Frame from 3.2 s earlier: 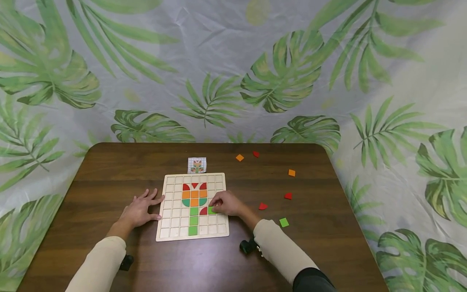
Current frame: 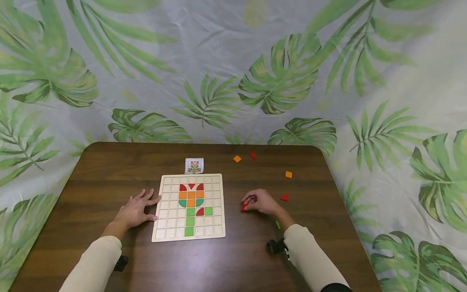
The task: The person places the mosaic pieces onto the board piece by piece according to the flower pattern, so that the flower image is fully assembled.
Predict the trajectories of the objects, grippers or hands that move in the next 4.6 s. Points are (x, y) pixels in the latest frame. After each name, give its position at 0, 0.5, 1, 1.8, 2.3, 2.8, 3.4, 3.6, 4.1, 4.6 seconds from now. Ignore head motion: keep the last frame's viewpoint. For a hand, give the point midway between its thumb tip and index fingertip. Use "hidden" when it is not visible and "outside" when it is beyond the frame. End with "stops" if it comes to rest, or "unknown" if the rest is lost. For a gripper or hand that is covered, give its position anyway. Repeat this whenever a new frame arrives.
red quarter-circle tile: (244, 207) (225, 209) (212, 216) (209, 219) stops
right hand: (246, 205) (227, 210) (214, 216) (211, 218) (210, 218) (210, 219) (210, 219) (210, 219) (213, 214) (259, 179)

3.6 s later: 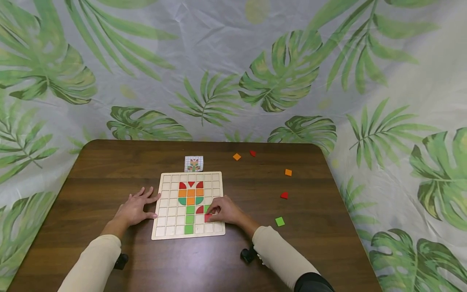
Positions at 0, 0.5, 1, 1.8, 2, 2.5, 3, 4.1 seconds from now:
orange square tile: (288, 172) (288, 172) (288, 172) (288, 171) (288, 171) (289, 173) (281, 176) (224, 200)
right hand: (210, 217) (213, 212) (259, 177) (288, 169) (288, 170) (290, 172) (284, 175) (229, 198)

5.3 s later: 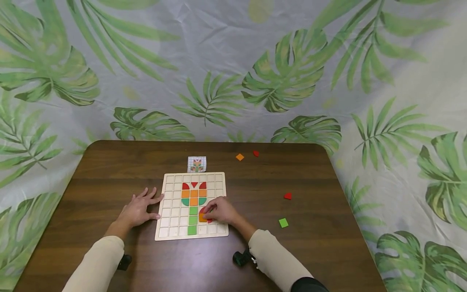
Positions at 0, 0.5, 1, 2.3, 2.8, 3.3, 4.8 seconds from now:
orange square tile: (240, 157) (240, 157) (240, 157) (240, 157) (240, 157) (239, 158) (220, 184)
right hand: (207, 215) (207, 216) (206, 217) (236, 178) (245, 159) (241, 157) (222, 182)

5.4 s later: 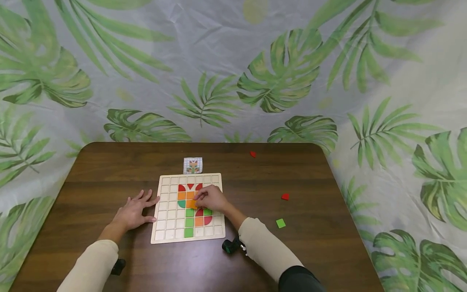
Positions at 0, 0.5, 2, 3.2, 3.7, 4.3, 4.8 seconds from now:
orange square tile: (193, 204) (187, 211) (180, 224) stops
right hand: (199, 201) (192, 209) (184, 221) (215, 199) (252, 188) (282, 192) (287, 195)

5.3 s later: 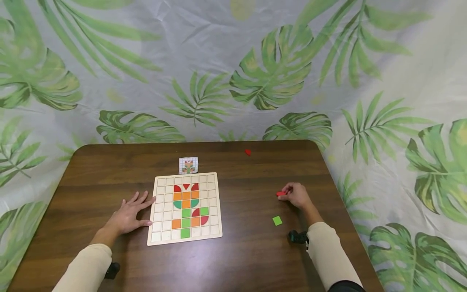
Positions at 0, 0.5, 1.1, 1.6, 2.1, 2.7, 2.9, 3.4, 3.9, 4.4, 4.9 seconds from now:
red quarter-circle tile: (281, 194) (282, 192) (273, 191) (255, 192) (234, 192) (214, 193) (207, 195) (191, 203) (179, 212) stops
right hand: (283, 194) (283, 194) (272, 192) (257, 188) (236, 188) (216, 191) (209, 192) (194, 199) (182, 208) (179, 210) (179, 211)

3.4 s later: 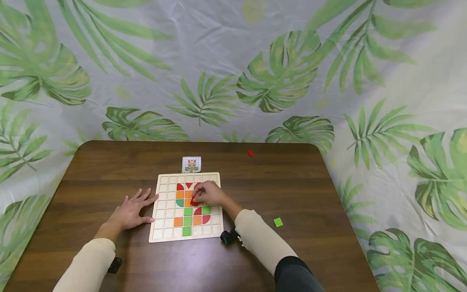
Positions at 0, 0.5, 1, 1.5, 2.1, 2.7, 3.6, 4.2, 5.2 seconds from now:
red quarter-circle tile: (194, 202) (182, 210) (179, 212) stops
right hand: (197, 198) (185, 206) (182, 208) (181, 209) (182, 210) (199, 200) (267, 210) (276, 220) (275, 215)

